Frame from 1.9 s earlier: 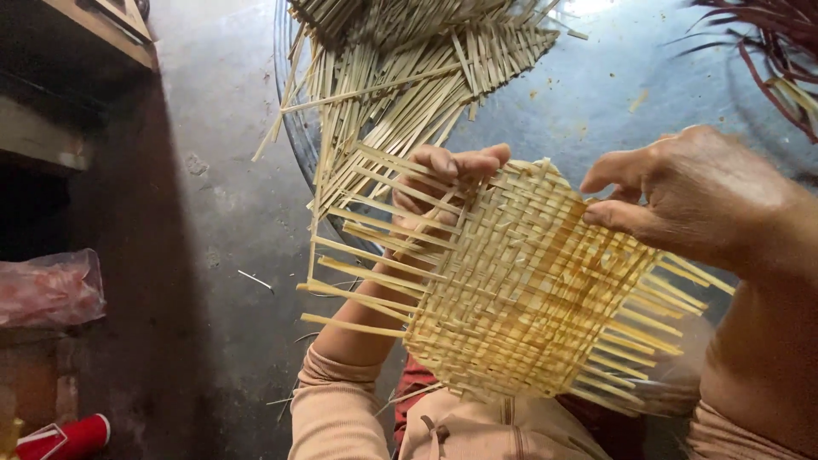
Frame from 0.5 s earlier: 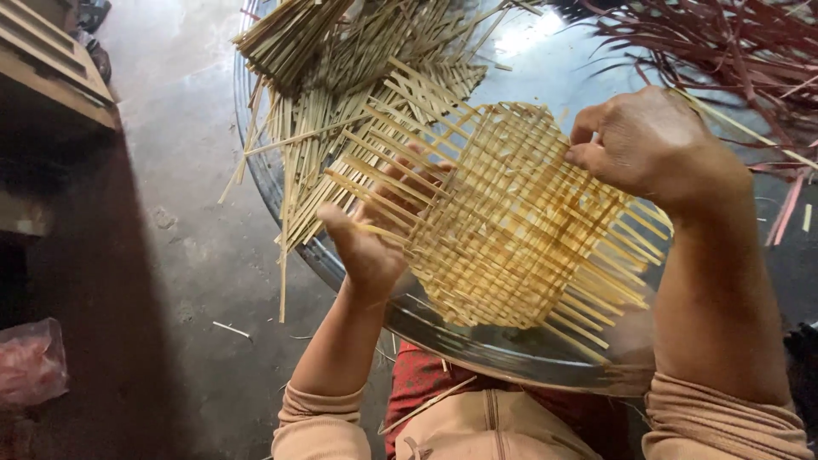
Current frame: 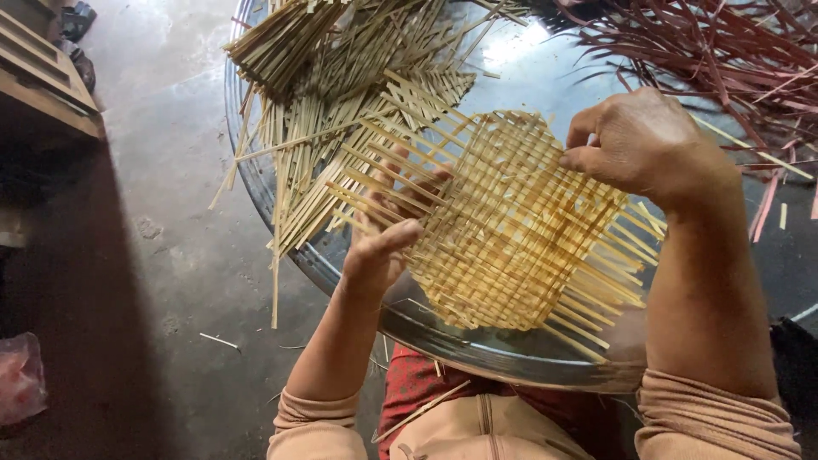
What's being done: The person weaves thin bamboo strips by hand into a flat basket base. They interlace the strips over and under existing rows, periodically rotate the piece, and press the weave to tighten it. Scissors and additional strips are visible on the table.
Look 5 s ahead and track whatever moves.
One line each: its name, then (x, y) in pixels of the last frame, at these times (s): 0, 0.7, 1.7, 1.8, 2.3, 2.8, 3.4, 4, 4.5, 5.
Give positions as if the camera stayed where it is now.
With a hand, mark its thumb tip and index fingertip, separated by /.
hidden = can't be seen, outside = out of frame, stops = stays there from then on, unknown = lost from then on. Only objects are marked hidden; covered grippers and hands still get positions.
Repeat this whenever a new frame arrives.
woven bamboo basket base: (514, 222) (514, 226) (519, 234) (521, 236) (527, 244) (521, 241) (521, 250) (521, 253) (514, 252) (512, 255)
left hand: (412, 234)/(402, 144) (421, 221)/(416, 155) (423, 224)/(425, 164) (429, 222)/(425, 166) (443, 226)/(433, 182) (434, 215)/(417, 184) (439, 220)/(434, 200) (438, 218)/(428, 184) stops
right hand: (568, 160)/(572, 155) (489, 161)/(495, 178) (438, 156)/(427, 144) (438, 153)/(427, 141) (454, 147)/(452, 140) (459, 136)/(446, 108) (471, 148)/(455, 136) (481, 146)/(448, 135) (489, 150)/(480, 154) (499, 171)/(504, 177)

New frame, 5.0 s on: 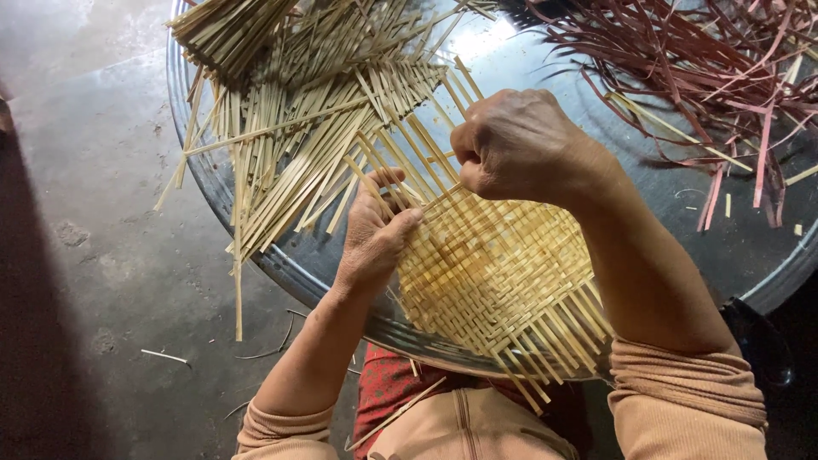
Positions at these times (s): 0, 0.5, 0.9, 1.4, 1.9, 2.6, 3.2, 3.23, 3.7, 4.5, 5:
woven bamboo basket base: (496, 250) (492, 259) (490, 266) (490, 269) (490, 271) (494, 279) (494, 280) (494, 281) (493, 285) (538, 354) (537, 377)
left hand: (416, 209)/(403, 176) (419, 213)/(407, 177) (419, 215)/(410, 179) (421, 217)/(411, 180) (421, 221)/(415, 184) (424, 222)/(418, 182) (428, 222)/(422, 182) (429, 223)/(423, 183) (429, 223)/(425, 186) (492, 306)/(503, 285) (446, 303)/(491, 290)
right hand: (482, 165)/(487, 171) (479, 172)/(483, 191) (483, 177)/(492, 196) (483, 176)/(497, 193) (491, 190)/(505, 206) (492, 194)/(509, 211) (496, 201)/(504, 211) (496, 200)/(502, 210) (500, 199)/(491, 206) (541, 259)/(549, 272) (535, 275)/(542, 288)

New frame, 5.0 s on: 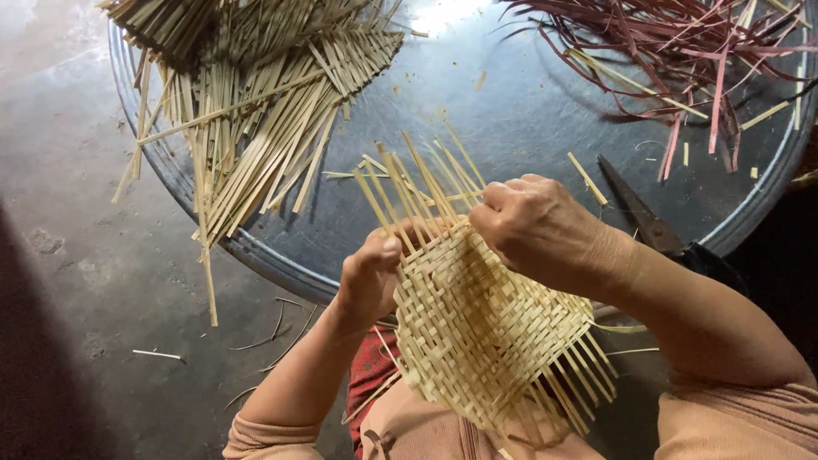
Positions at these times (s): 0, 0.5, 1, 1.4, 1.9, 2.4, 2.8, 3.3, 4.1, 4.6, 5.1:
woven bamboo basket base: (492, 313) (486, 336) (491, 342) (496, 343) (492, 342) (497, 346) (496, 343) (499, 353) (499, 362) (490, 360) (482, 327)
left hand: (398, 249)/(444, 235) (435, 230)/(452, 223) (434, 212)/(456, 215) (432, 219)/(457, 227) (414, 228)/(438, 241) (441, 257)/(444, 251) (434, 233)/(440, 236) (453, 255)/(454, 265) (451, 239)/(452, 241) (449, 217)/(451, 223) (374, 174)/(375, 172)
right hand: (490, 221)/(496, 232) (470, 241)/(476, 248) (486, 250)/(461, 243) (465, 250)/(447, 230) (495, 243)/(473, 170) (506, 254)/(484, 228) (507, 259)/(488, 236) (506, 279)/(484, 265) (509, 283)/(475, 277) (497, 282)/(467, 275) (489, 244)/(473, 234)

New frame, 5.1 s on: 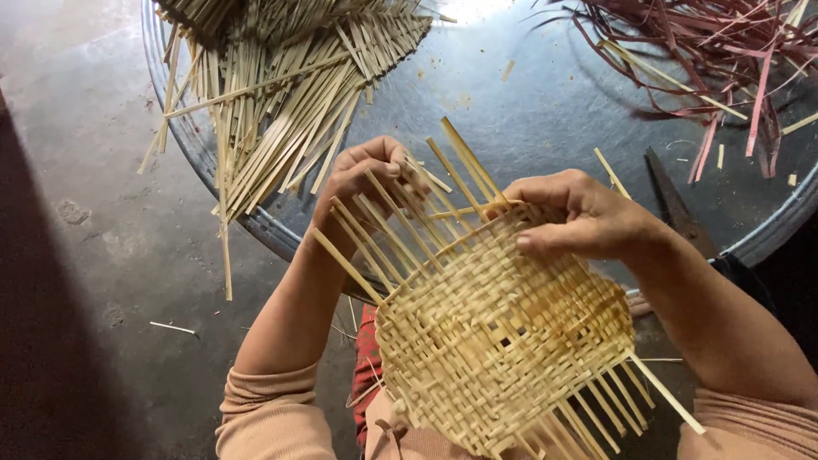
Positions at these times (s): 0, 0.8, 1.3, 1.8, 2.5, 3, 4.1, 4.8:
woven bamboo basket base: (505, 335) (485, 279) (488, 272) (488, 272) (487, 276) (497, 273) (501, 271) (504, 253)
left hand: (401, 167)/(402, 165) (396, 225)/(381, 203) (441, 248)/(419, 228) (445, 251)/(418, 235) (431, 243)/(422, 238) (434, 229)/(431, 211) (387, 166)/(390, 150) (421, 195)/(392, 134)
right hand: (519, 248)/(501, 236) (497, 207)/(489, 171) (491, 211)/(465, 187) (484, 209)/(474, 198) (495, 212)/(477, 190) (513, 198)/(501, 173) (519, 188)/(497, 164) (528, 167)/(514, 141)

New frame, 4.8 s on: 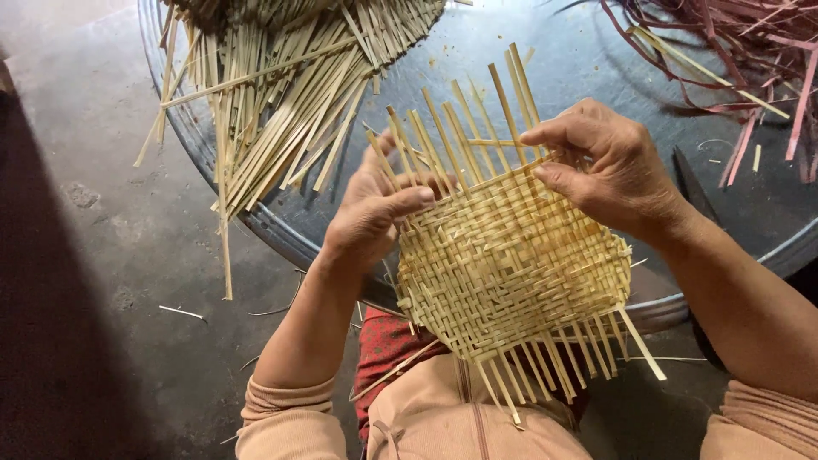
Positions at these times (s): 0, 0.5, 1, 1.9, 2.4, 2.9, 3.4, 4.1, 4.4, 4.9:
woven bamboo basket base: (513, 258) (505, 259) (506, 259) (501, 262) (502, 263) (507, 262) (512, 261) (515, 265) (511, 271) (502, 279)
left hand: (427, 197)/(398, 129) (434, 201)/(416, 151) (422, 209)/(416, 145) (409, 214)/(397, 126) (409, 215)/(399, 130) (417, 219)/(407, 131) (423, 220)/(418, 136) (421, 220)/(437, 171) (431, 222)/(449, 169) (430, 225)/(451, 178)
right hand: (541, 168)/(527, 140) (525, 169)/(509, 143) (526, 168)/(508, 150) (476, 186)/(483, 185) (473, 188)/(478, 185) (477, 184)/(479, 180) (454, 150)/(445, 120) (464, 153)/(444, 99) (453, 154)/(435, 135) (478, 178)/(480, 194)

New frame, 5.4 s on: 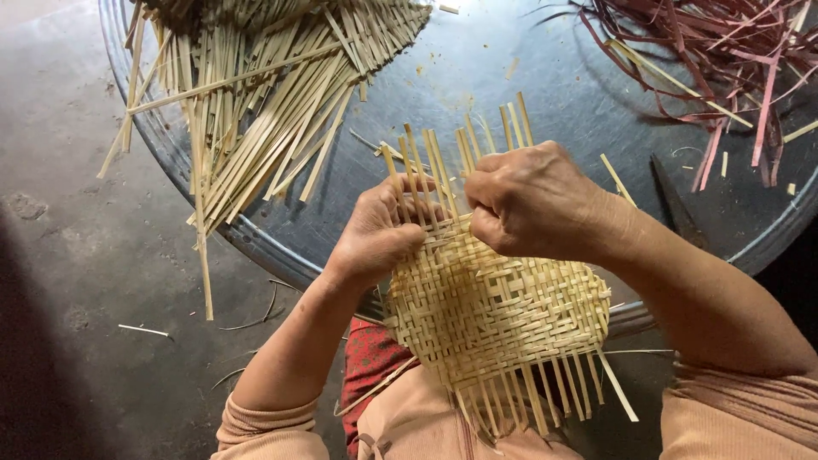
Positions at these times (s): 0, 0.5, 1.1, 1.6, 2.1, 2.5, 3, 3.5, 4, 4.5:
woven bamboo basket base: (498, 291) (496, 292) (498, 303) (522, 348) (516, 349) (533, 339) (554, 383) (517, 210) (527, 194) (495, 212)
left hand: (420, 237)/(438, 189) (420, 238)/(441, 188) (428, 242)/(443, 197) (467, 281)/(476, 249) (469, 270)/(474, 266) (470, 259)/(466, 246) (504, 317)/(485, 325) (411, 132)/(417, 140) (450, 127)/(451, 133) (457, 156)/(445, 161)
right hand: (484, 198)/(495, 216) (480, 206)/(506, 218) (480, 208)/(486, 227) (495, 242)/(509, 254) (491, 245)/(502, 254) (502, 254)/(496, 176) (507, 305)/(501, 238) (607, 403)/(652, 312) (596, 181)/(601, 140) (479, 203)/(475, 168)

